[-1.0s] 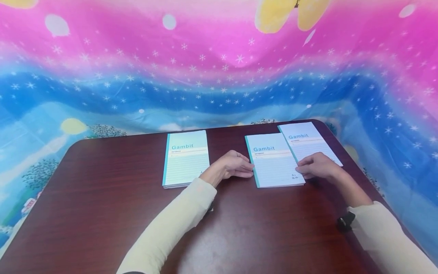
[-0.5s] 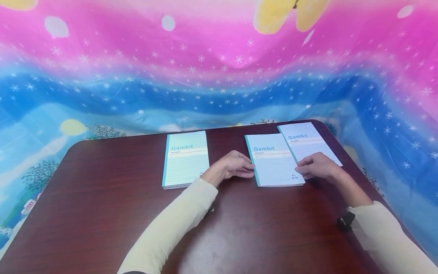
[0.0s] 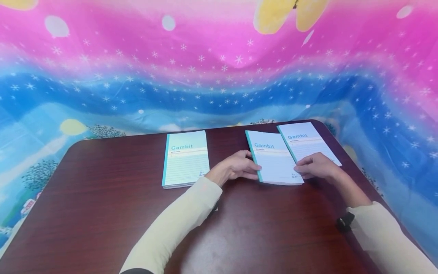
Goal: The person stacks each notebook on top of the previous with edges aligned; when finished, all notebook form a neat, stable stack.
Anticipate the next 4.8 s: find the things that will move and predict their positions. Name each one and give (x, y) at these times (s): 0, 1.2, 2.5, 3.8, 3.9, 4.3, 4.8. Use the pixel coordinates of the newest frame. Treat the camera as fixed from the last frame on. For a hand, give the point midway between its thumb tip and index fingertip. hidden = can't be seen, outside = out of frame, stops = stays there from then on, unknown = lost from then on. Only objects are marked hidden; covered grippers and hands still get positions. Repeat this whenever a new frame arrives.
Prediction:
white and teal Gambit notebook: (274, 157) (272, 150) (263, 145) (245, 140) (242, 140) (236, 140) (227, 140)
left hand: (262, 164) (257, 159) (244, 151) (225, 150) (224, 150) (217, 152) (209, 151)
right hand: (298, 170) (293, 162) (286, 154) (268, 148) (266, 148) (260, 148) (251, 147)

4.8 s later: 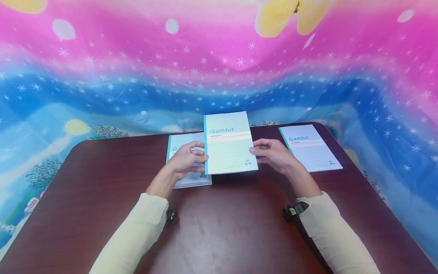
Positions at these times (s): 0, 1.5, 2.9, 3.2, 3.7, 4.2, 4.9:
white and teal Gambit notebook: (229, 141) (205, 140) (186, 148) (186, 151) (186, 154) stops
left hand: (210, 152) (184, 151) (165, 158) (166, 160) (167, 163) (167, 165) (168, 167)
right hand: (252, 149) (228, 147) (208, 155) (207, 157) (207, 160) (209, 163) (210, 164)

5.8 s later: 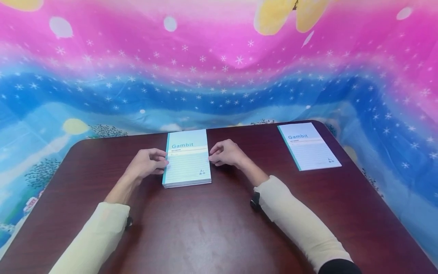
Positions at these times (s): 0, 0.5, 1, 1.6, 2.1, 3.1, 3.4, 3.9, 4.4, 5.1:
left hand: (169, 159) (180, 157) (190, 154) (211, 150) (231, 149) (253, 147) (258, 147) (267, 148) (275, 149) (295, 155)
right hand: (212, 157) (220, 152) (236, 149) (256, 143) (276, 141) (302, 141) (307, 141) (313, 143) (318, 144) (329, 149)

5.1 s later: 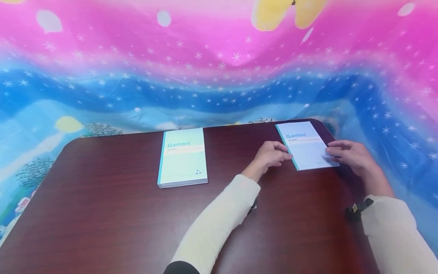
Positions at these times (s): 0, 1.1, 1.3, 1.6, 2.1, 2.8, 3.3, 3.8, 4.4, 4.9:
left hand: (292, 154) (300, 165) (300, 166) (300, 168) (304, 172) (309, 175) (296, 163) (296, 162) (298, 161) (298, 166)
right hand: (327, 148) (331, 153) (331, 153) (333, 154) (334, 157) (334, 160) stops

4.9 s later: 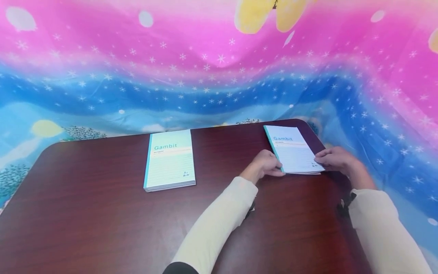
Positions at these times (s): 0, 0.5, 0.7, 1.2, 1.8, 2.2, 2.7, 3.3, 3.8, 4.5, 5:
white and teal Gambit notebook: (293, 148) (297, 142) (296, 144) (293, 143) (290, 140) (289, 137) (287, 135) (282, 134) (276, 131) (263, 129) (255, 129)
left hand: (284, 165) (287, 163) (285, 161) (280, 159) (274, 154) (273, 153) (272, 148) (267, 147) (260, 145) (246, 145) (237, 146)
right hand: (318, 159) (315, 159) (313, 160) (313, 157) (312, 150) (312, 147) (310, 146) (306, 145) (300, 142) (288, 141) (280, 141)

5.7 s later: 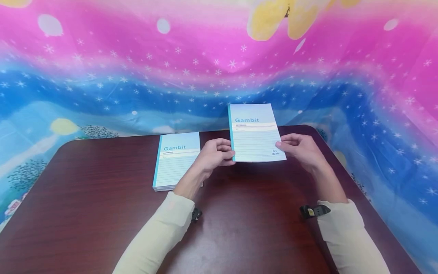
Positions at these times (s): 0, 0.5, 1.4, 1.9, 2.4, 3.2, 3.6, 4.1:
white and teal Gambit notebook: (255, 132) (247, 129) (224, 129) (213, 131) (201, 134) (188, 140) (184, 145) (181, 151)
left hand: (236, 148) (227, 147) (203, 148) (191, 152) (179, 155) (165, 162) (162, 166) (159, 171)
right hand: (280, 143) (271, 141) (249, 139) (238, 142) (227, 145) (213, 151) (208, 156) (204, 163)

